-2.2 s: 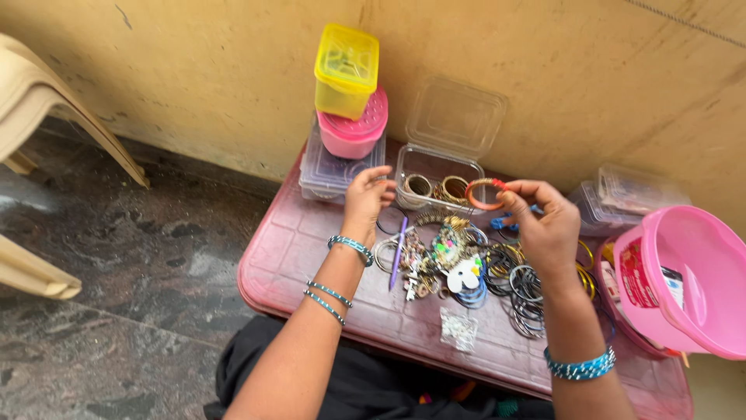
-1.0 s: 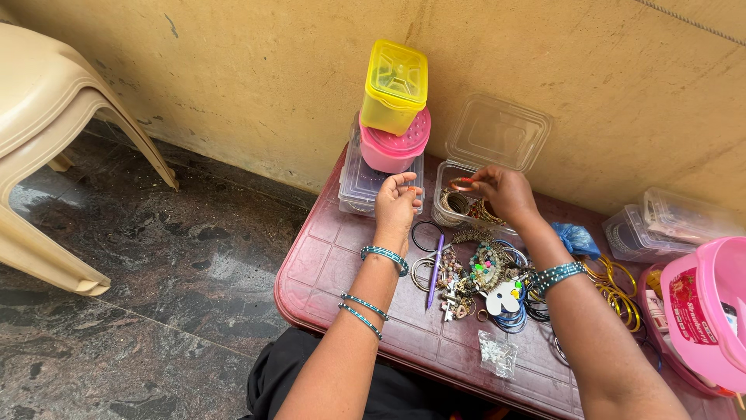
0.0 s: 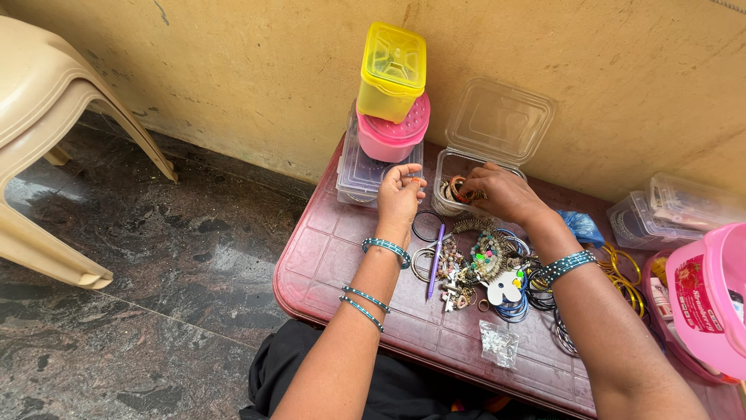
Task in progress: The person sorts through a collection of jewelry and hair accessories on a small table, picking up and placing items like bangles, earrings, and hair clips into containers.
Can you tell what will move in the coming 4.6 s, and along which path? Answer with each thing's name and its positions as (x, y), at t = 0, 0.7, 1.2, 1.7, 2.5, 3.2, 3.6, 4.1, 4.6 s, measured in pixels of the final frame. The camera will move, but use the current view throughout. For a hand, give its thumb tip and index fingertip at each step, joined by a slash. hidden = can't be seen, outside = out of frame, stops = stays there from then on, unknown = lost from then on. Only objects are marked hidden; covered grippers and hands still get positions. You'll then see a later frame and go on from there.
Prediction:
red-orange bangle: (459, 187) (462, 189) (460, 187) (457, 181) (455, 179) (454, 177) (449, 178) (449, 175) (455, 171)
right hand: (475, 208)/(462, 195) (473, 205)/(466, 192) (460, 200)/(467, 190) (459, 197)/(462, 188) (446, 174)/(454, 176) (454, 193)/(456, 175) (447, 192)/(448, 181) (449, 193)/(449, 178) (476, 187)/(478, 175)

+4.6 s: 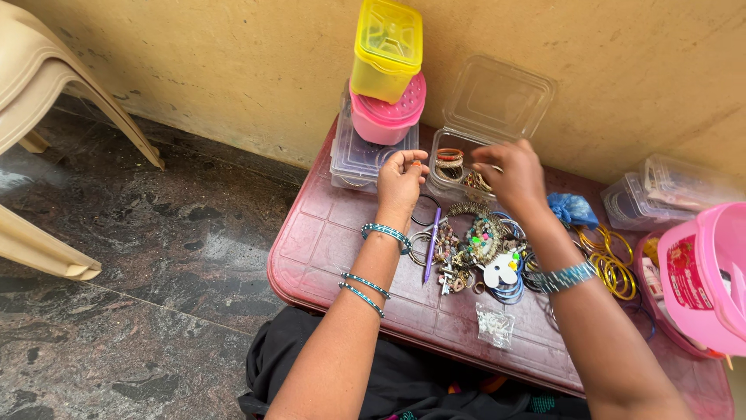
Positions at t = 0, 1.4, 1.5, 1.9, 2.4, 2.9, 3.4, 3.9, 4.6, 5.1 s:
dark antique metal bangle: hidden hidden hidden (528, 243) (512, 233) (416, 199) (408, 202) (411, 203) (490, 245) (494, 181)
left hand: (419, 163)/(426, 156) (498, 236)/(502, 231) (495, 234)/(499, 229) (500, 233)/(503, 222) (512, 233)/(522, 235) (408, 171)/(425, 182) (423, 206)/(411, 205) (419, 215)/(420, 206) (478, 237)/(475, 208) (440, 192)/(441, 181)
right hand: (474, 169)/(476, 157) (528, 250)/(529, 239) (528, 252)/(529, 244) (540, 241)/(541, 234) (523, 246)/(522, 240) (524, 257)/(522, 249) (530, 254)/(528, 247) (547, 246)/(546, 241) (502, 254)/(502, 248) (506, 171)/(508, 165)

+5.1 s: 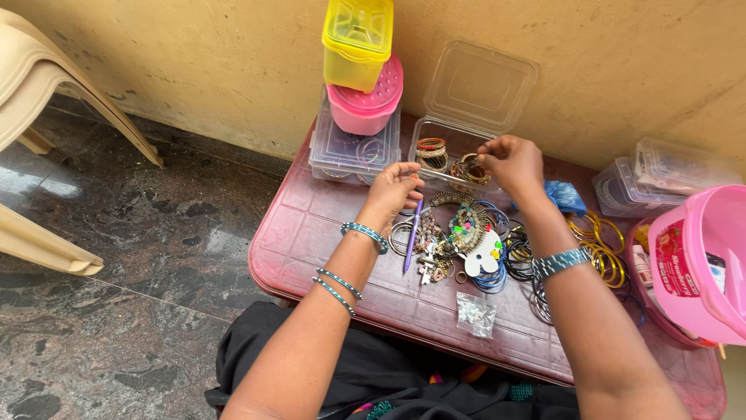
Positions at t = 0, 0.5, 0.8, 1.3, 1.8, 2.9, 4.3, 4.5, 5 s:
teal and white beaded bracelet: (466, 225) (466, 225) (466, 225) (466, 225) (462, 223) (451, 224) (417, 178) (413, 177) (418, 188)
pale gold beaded bracelet: hidden hidden hidden hidden hidden hidden (470, 216) (470, 216) (484, 226)
left hand: (416, 180)/(418, 169) (416, 179)/(420, 169) (416, 181)/(421, 173) (448, 227)/(453, 219) (456, 238)/(460, 226) (445, 201)/(450, 205) (427, 171)/(430, 156) (420, 166)/(422, 151) (427, 175)/(428, 159)
right hand: (481, 156)/(483, 150) (482, 166)/(484, 159) (549, 226)/(552, 220) (502, 241)/(502, 233) (482, 242)/(475, 235) (463, 238)/(472, 228) (488, 241)/(480, 232) (487, 243)/(474, 229) (493, 228)/(496, 221)

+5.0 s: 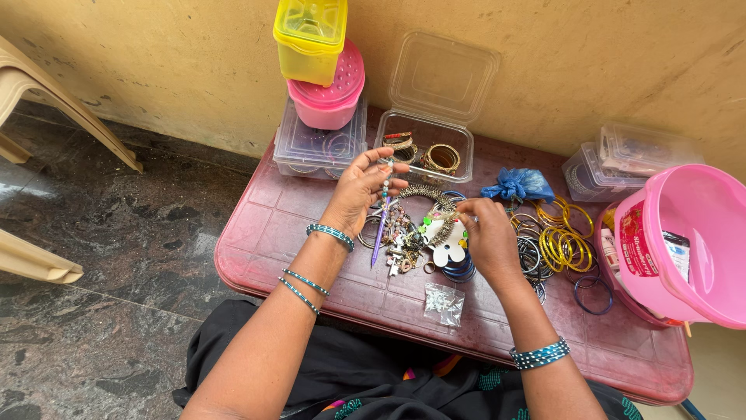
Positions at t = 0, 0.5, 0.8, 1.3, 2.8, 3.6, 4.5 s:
teal and white beaded bracelet: (386, 182) (396, 193) (403, 200) (414, 212) (414, 174) (376, 152) (383, 167)
pale gold beaded bracelet: (450, 217) (456, 213) (456, 214) (428, 202) (423, 174) (383, 152) (389, 167)
ribbed silver chain bracelet: (444, 231) (446, 228) (446, 230) hidden (450, 215) stops
left hand: (389, 168)/(390, 153) (433, 211)/(441, 200) (438, 219)/(444, 210) (423, 193)/(423, 195) (410, 178)/(416, 136) (373, 149)/(371, 112) (384, 159)/(389, 130)
right hand: (459, 218)/(461, 211) (480, 207)/(471, 205) (477, 208)/(467, 205) (460, 212)/(451, 206) (462, 214)/(460, 207) (492, 214)/(492, 205) (415, 229)/(415, 225)

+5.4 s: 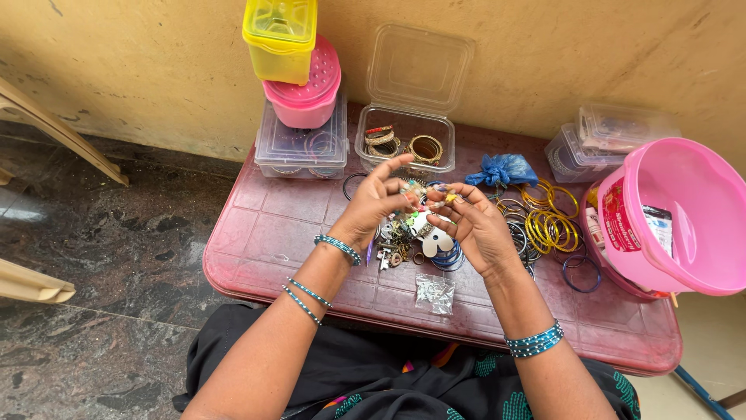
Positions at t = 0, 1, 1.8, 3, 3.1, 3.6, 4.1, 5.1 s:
pale gold beaded bracelet: (414, 196) (417, 204) (418, 212) hidden hidden hidden hidden hidden
multicolored bead charm bracelet: (437, 201) (429, 205) (421, 216) (446, 210) (445, 209) (438, 209) stops
left hand: (414, 199)/(412, 159) (411, 198)/(412, 162) (418, 211)/(425, 176) (434, 227)/(438, 221) (432, 225)/(436, 221) (430, 223)/(428, 218) (419, 222)/(431, 215) (434, 226)/(426, 227)
right hand: (457, 197)/(451, 190) (431, 206)/(430, 208) (413, 228)/(414, 210) (455, 202)/(452, 202) (456, 201)/(453, 201) (450, 206)/(445, 205) stops

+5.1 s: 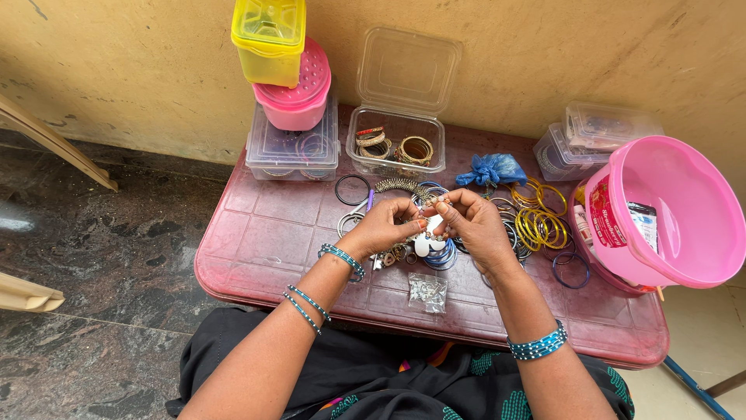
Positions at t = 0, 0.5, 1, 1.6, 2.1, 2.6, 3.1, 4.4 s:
teal and white beaded bracelet: hidden (418, 220) hidden hidden (400, 208) (403, 196) (421, 196) (419, 208)
pale gold beaded bracelet: hidden hidden hidden hidden (408, 205) (411, 196) (428, 196) (426, 205)
multicolored bead charm bracelet: (431, 212) (429, 215) (434, 219) (437, 213) (458, 200) (437, 202) (437, 197) (434, 204)
left hand: (426, 225)/(419, 226) (416, 227)/(429, 217) (422, 245)/(422, 233) (418, 233)/(417, 233) (404, 199)/(411, 177) (398, 186)/(401, 158) (416, 208)/(416, 165) (402, 226)/(407, 212)
right hand: (440, 205)/(436, 206) (441, 205)/(436, 207) (446, 209)/(443, 205) (453, 202)/(448, 203) (471, 191)/(461, 198) (428, 212)/(427, 202) (419, 213)/(431, 192) (429, 211)/(423, 203)

